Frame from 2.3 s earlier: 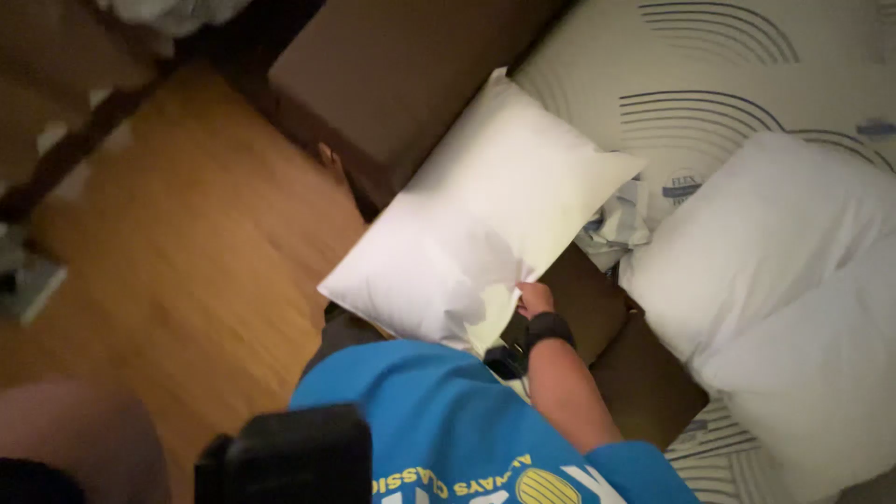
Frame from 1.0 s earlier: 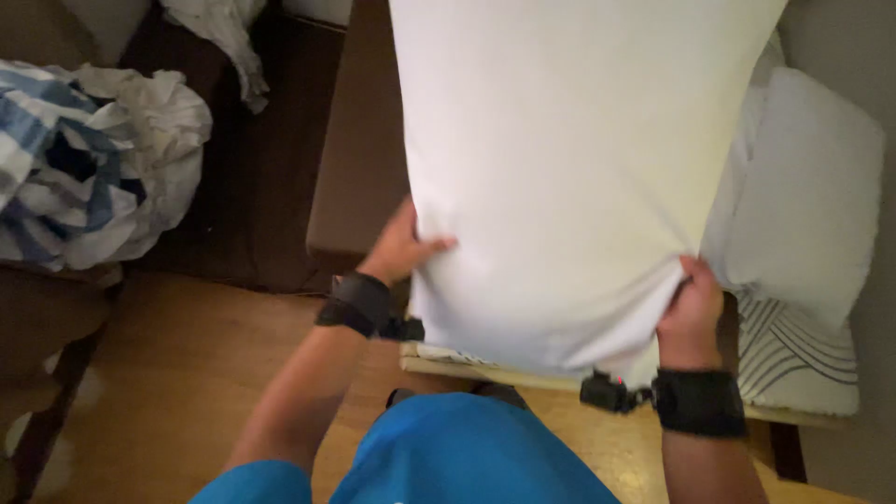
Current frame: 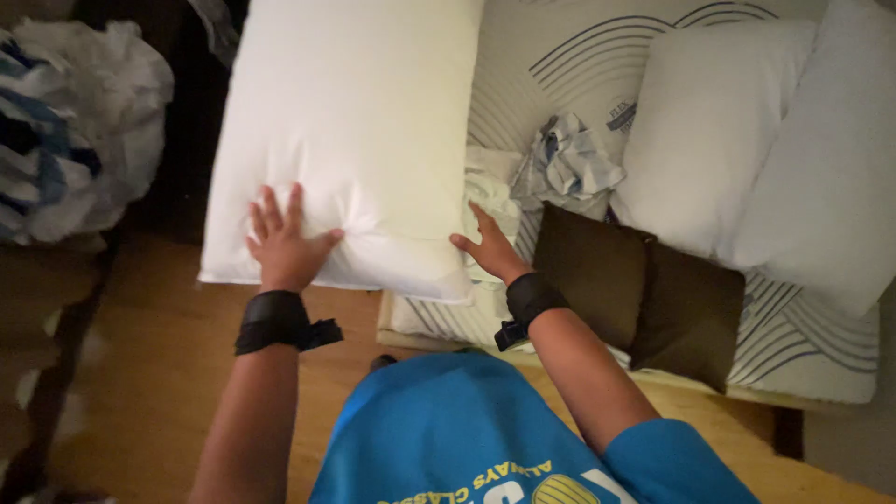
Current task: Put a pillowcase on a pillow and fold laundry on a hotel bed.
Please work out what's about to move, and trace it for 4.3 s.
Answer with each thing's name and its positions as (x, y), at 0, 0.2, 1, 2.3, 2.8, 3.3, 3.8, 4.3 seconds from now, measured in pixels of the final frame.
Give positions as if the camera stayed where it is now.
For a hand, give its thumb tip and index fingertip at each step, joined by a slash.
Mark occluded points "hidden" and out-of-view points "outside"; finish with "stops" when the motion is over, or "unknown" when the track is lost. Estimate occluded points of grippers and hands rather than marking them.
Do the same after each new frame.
white pillow: (350, 119) (336, 131) (350, 118) stops
blue and white striped pillowcase: (571, 157) (571, 157) (580, 156) (530, 327) (563, 301) (575, 304) (519, 329) (435, 370)
left hand: (341, 236)/(293, 185) (331, 229)/(279, 185) (434, 275)/(418, 264) (566, 262)/(552, 250) (575, 262)/(569, 249) (578, 255)/(567, 234) (511, 257)/(490, 252) (303, 346)/(311, 339)
right hand: (453, 237)/(471, 199) (496, 251)/(502, 230) (576, 206)/(573, 202) (636, 297)/(632, 291) (658, 280)/(652, 276) (658, 267)/(652, 265) (566, 310)/(570, 290) (459, 319)/(458, 315)

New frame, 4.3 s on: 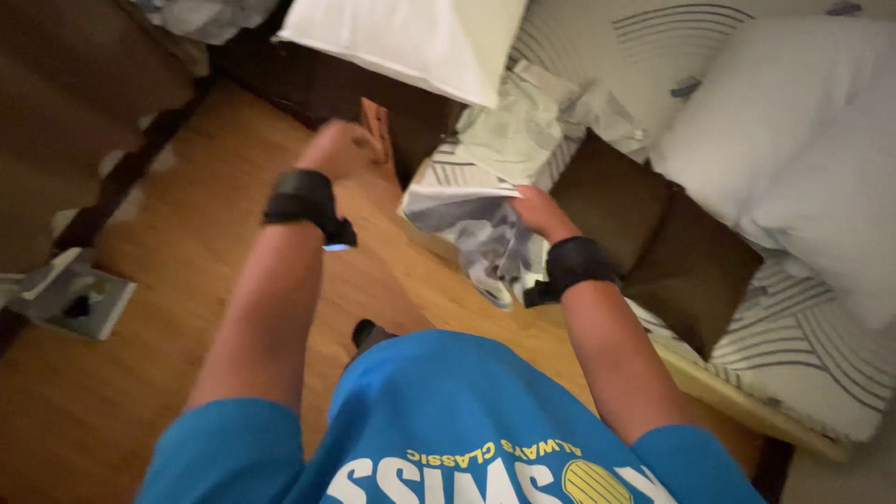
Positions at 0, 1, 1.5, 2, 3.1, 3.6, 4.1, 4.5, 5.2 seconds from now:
blue and white striped pillowcase: (473, 235) (257, 148) (254, 87) (261, 115) (291, 114) (353, 161) (367, 207) (360, 217) (319, 181)
left hand: (373, 156)/(381, 153) (300, 156)/(293, 137) (269, 198)/(269, 198) (250, 98)/(234, 81) (259, 109)/(265, 108) (307, 119)/(316, 116) (368, 181)/(369, 162) (322, 182)/(331, 175) (320, 164)/(330, 138)
right hand: (509, 198)/(507, 199) (291, 164)/(287, 156) outside (279, 140)/(282, 144) (320, 109)/(320, 127) (431, 153)/(415, 147) (386, 198)/(420, 161) (403, 184)/(400, 184) (357, 163)/(356, 154)

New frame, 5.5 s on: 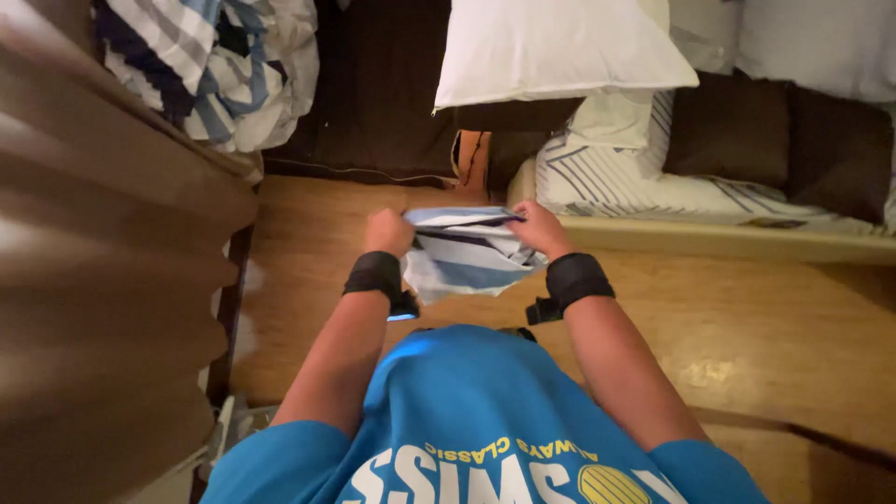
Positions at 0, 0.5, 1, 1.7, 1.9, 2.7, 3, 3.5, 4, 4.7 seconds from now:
blue and white striped pillowcase: (469, 252) (458, 244) (482, 238) (510, 223) (514, 222) (493, 207) (482, 200) (470, 223) (474, 219) (509, 195)
left hand: (406, 222)/(408, 212) (427, 207)/(430, 197) (474, 216)/(472, 195) (469, 198)/(469, 186) (492, 201)/(488, 181) (467, 184)/(468, 164) (454, 189)/(455, 172) (439, 194)/(441, 172) (444, 191)/(454, 174) (506, 182)/(508, 142)
right hand: (508, 224)/(512, 211) (477, 218)/(477, 217) (501, 199)/(501, 191) (523, 188)/(512, 175) (522, 193)/(520, 184) (499, 193)/(497, 176) (491, 181)/(494, 163) (480, 202)/(493, 175) (480, 206)/(488, 190) (517, 164)/(521, 152)

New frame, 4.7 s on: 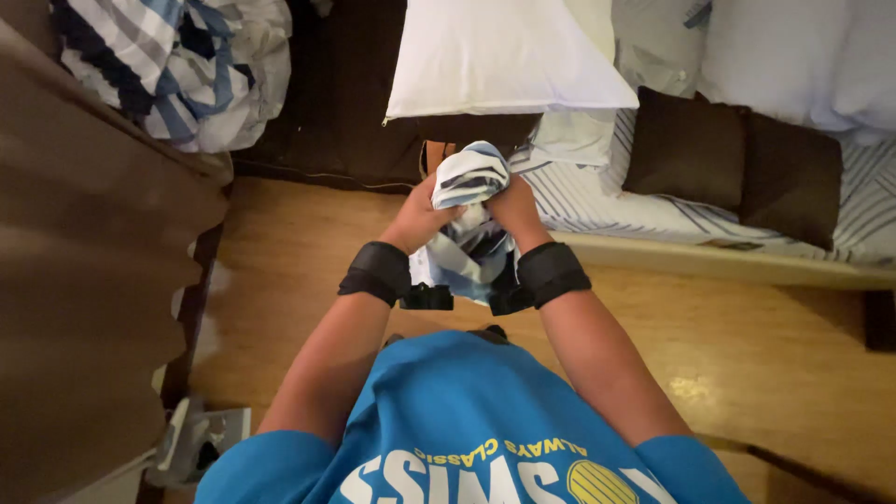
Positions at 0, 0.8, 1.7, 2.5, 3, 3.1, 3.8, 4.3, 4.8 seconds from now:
blue and white striped pillowcase: (469, 221) (455, 226) (448, 240) (435, 229) (441, 230) (438, 208) (408, 154) (416, 168) (364, 189)
left hand: (463, 210)/(466, 171) (402, 215)/(395, 194) (427, 193)/(427, 179) (298, 144)/(304, 141) (432, 173)/(438, 153) (428, 163)/(414, 139) (434, 173)/(427, 176) (408, 159)/(406, 182) (385, 181)/(356, 133)
right hand: (479, 189)/(484, 178) (519, 164)/(515, 169) (431, 186)/(437, 179) (521, 250)/(524, 242) (438, 182)/(435, 167) (441, 161)/(436, 153) (442, 212)/(442, 190) (461, 151)/(460, 145) (445, 141)/(436, 141)

